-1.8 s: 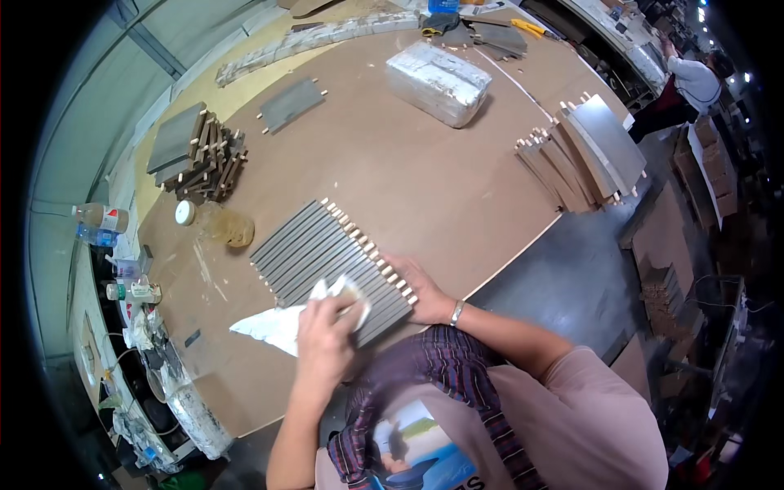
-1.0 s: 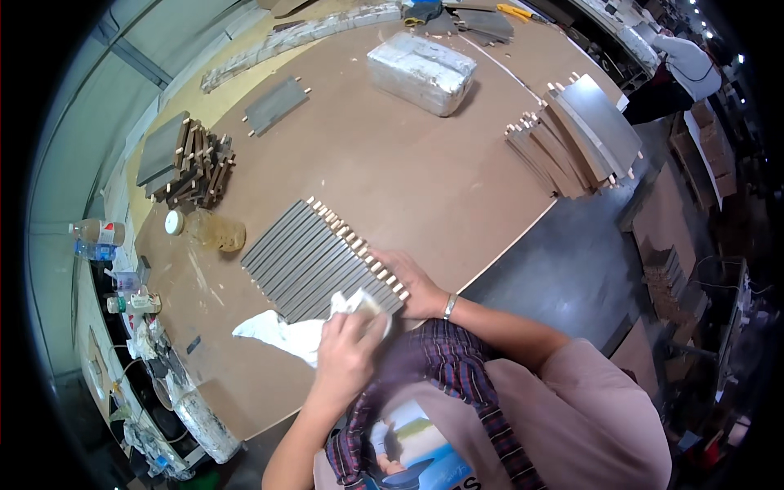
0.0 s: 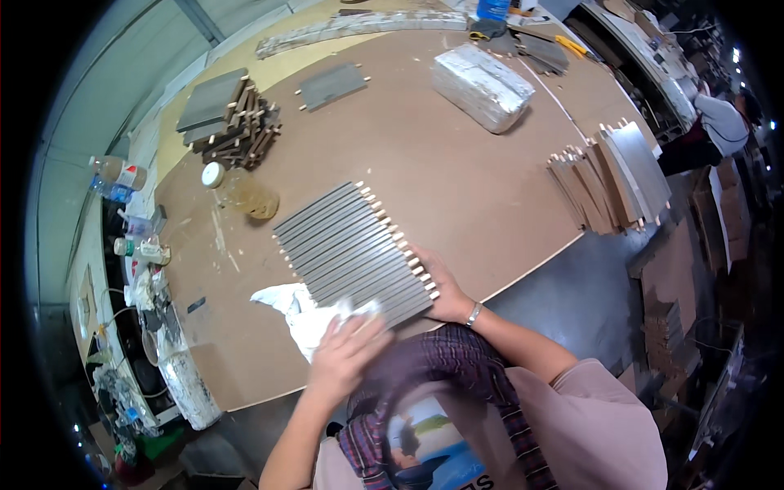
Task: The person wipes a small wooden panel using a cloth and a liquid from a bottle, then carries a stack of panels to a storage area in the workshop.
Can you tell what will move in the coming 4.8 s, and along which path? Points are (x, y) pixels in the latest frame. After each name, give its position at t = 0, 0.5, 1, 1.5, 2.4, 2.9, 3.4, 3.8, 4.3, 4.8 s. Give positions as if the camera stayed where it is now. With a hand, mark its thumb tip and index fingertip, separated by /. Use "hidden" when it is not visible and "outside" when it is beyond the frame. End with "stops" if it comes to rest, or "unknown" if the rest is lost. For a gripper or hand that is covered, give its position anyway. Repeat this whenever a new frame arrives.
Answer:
white cloth: (311, 318) (320, 301) (290, 267) (279, 237) (268, 274) (271, 275) (262, 247) (265, 250) (264, 248) (264, 271)
left hand: (364, 355)/(383, 333) (401, 322)/(413, 286) (339, 253)/(351, 228) (331, 223)/(340, 195) (239, 263)/(250, 255) (278, 252)/(285, 242) (301, 265)/(313, 245) (316, 249)/(333, 225) (265, 270)/(277, 252) (244, 265)/(250, 238)
right hand: (401, 303)/(409, 244) (411, 317)/(415, 246) (404, 191)/(394, 169) (359, 188)/(356, 199) (356, 183)/(350, 192) (367, 182)/(359, 194) (366, 187)/(363, 196) (366, 185)/(363, 194) (357, 188)/(356, 189) (358, 182)/(351, 187)

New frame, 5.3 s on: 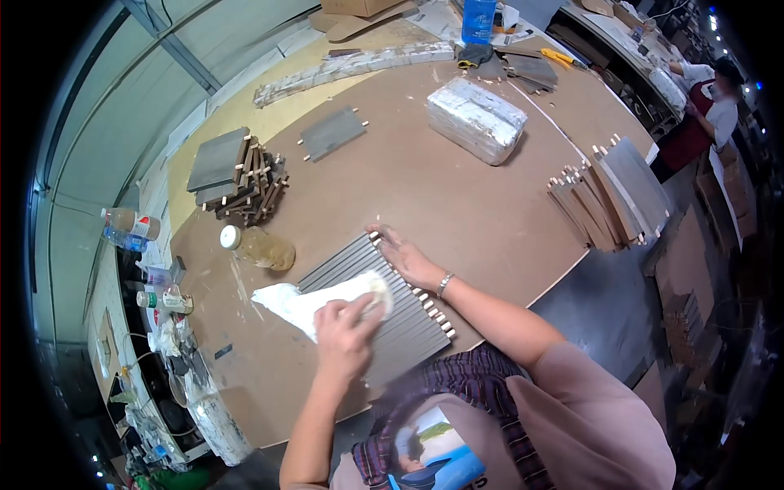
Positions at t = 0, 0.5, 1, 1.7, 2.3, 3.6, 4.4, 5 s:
white cloth: (316, 304) (316, 309) (325, 313) (326, 309) (300, 312) (286, 333) (308, 337) (316, 333)
left hand: (361, 330)/(383, 307) (370, 330)/(386, 312) (380, 315)/(401, 295) (381, 309)/(406, 291) (305, 339)/(315, 322) (289, 322)/(295, 301) (289, 353)/(274, 335) (375, 338)/(386, 316)
right hand: (379, 244)/(369, 229) (377, 247)/(367, 231) (373, 245)/(363, 231) (374, 245)/(362, 232) (373, 248)/(362, 233) (395, 238)/(385, 221) (380, 241)/(371, 230) (378, 238)/(369, 228)

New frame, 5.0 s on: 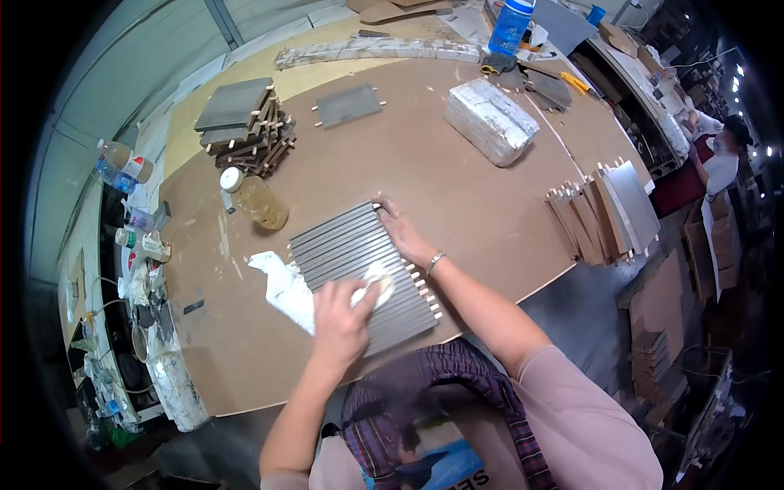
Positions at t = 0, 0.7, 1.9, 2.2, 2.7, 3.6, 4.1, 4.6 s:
white cloth: (301, 294) (252, 299) (261, 301) (261, 301) (261, 301) (216, 319) (231, 273) (263, 303)
left hand: (361, 309)/(378, 287) (283, 283)/(272, 260) (302, 269)/(302, 249) (308, 268)/(305, 247) (293, 287)/(268, 263) (184, 338)/(181, 316) (219, 334)/(199, 328) (239, 304)/(225, 287)
right hand: (381, 211)/(372, 201) (380, 212)/(373, 201) (384, 224)/(380, 202) (370, 245)/(359, 215) (376, 215)/(367, 194) (253, 305)/(248, 296) (211, 203)/(210, 198) (286, 202)/(282, 171)

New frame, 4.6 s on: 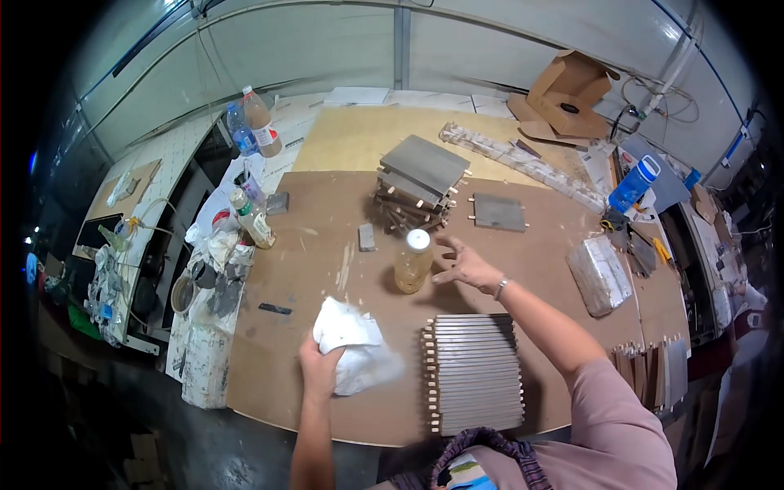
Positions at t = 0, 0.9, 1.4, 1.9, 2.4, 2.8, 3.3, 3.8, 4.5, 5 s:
white cloth: (352, 345) (378, 333) (382, 335) (370, 338) (382, 343) (435, 338) (397, 336) (406, 315) (470, 341) (438, 361)
white-capped bottle of yellowish liquid: (413, 262) (427, 274) (434, 274) (406, 269) (424, 263) stops
left hand: (345, 342)/(336, 320) (366, 321)/(367, 304) (373, 323)/(374, 306) (361, 327)/(363, 308) (394, 346)/(399, 324) (450, 370)/(481, 346) (416, 364)/(439, 335) (433, 330)/(451, 300) (479, 371)/(507, 348) (455, 399)/(484, 372)
right hand: (431, 277)/(433, 246) (428, 279)/(421, 269) (433, 277)/(430, 271) (406, 289)/(402, 254) (467, 281)/(460, 259) (491, 315)/(476, 317) (489, 320)/(477, 316) (491, 320)/(480, 316) (499, 334)/(496, 313) (496, 336)/(495, 313)

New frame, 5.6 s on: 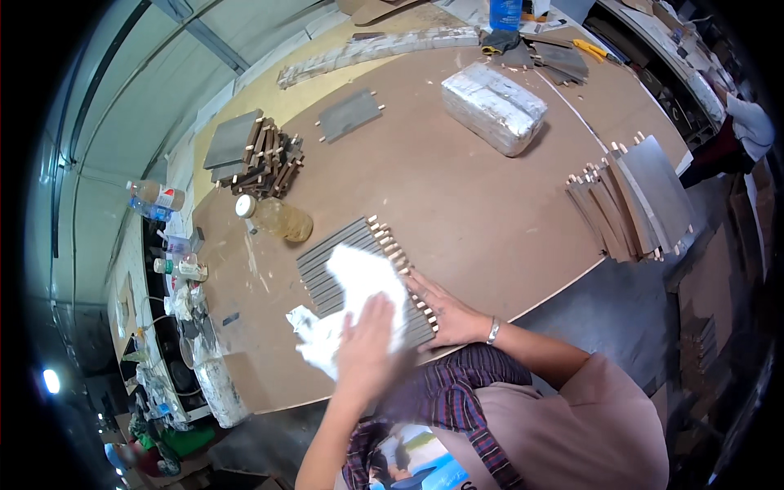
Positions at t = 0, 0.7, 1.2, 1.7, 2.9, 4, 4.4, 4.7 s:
white cloth: (350, 304) (369, 328) (320, 341) (335, 366) (354, 304) (297, 287) (295, 302) (288, 302)
left hand: (388, 349)/(385, 304) (418, 351)/(412, 314) (351, 367)/(344, 345) (314, 365)/(322, 349) (386, 327)/(384, 291) (324, 279)/(315, 251) (295, 296)/(279, 278) (311, 281)/(294, 261)
right hand: (420, 351)/(405, 276) (413, 344)/(405, 276) (417, 346)/(408, 275) (421, 340)/(410, 285) (425, 338)/(414, 288) (375, 226)/(370, 229) (375, 222)/(374, 229) (375, 220)/(373, 225)

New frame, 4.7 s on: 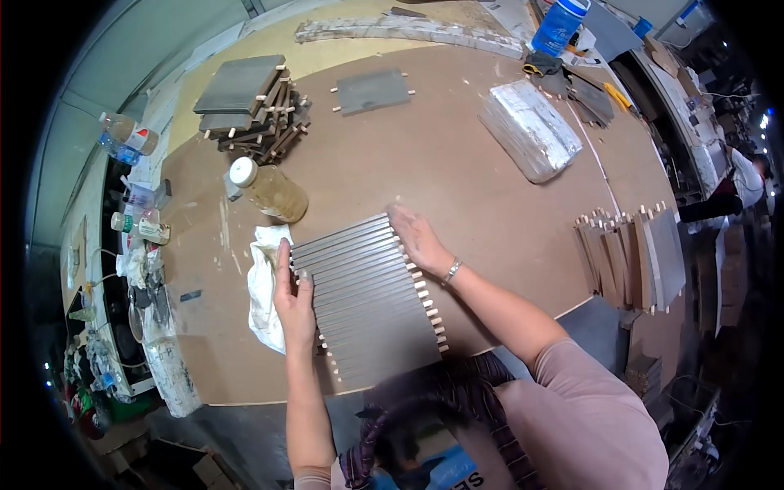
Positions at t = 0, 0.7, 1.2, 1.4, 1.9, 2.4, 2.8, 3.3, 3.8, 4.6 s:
white cloth: (268, 289) (268, 289) (268, 289) (268, 289) (283, 297) (276, 301) (285, 278) (296, 280) (252, 314) (252, 314)
left hand: (305, 271)/(285, 243) (324, 275)/(297, 241) (325, 277)/(300, 242) (327, 275)/(300, 243) (269, 321)/(262, 292) (276, 323)/(277, 288) (320, 315)/(335, 294) (315, 312)/(328, 294) (283, 274)/(275, 252) (309, 300)/(296, 259)
right hand: (391, 216)/(384, 219) (407, 296)/(415, 267) (414, 297)/(418, 270) (408, 291)/(414, 265) (380, 233)/(377, 213) (377, 236)/(373, 217) (374, 237)/(371, 218) (374, 236)/(370, 219) (374, 234)/(369, 216) (381, 235)/(375, 216)

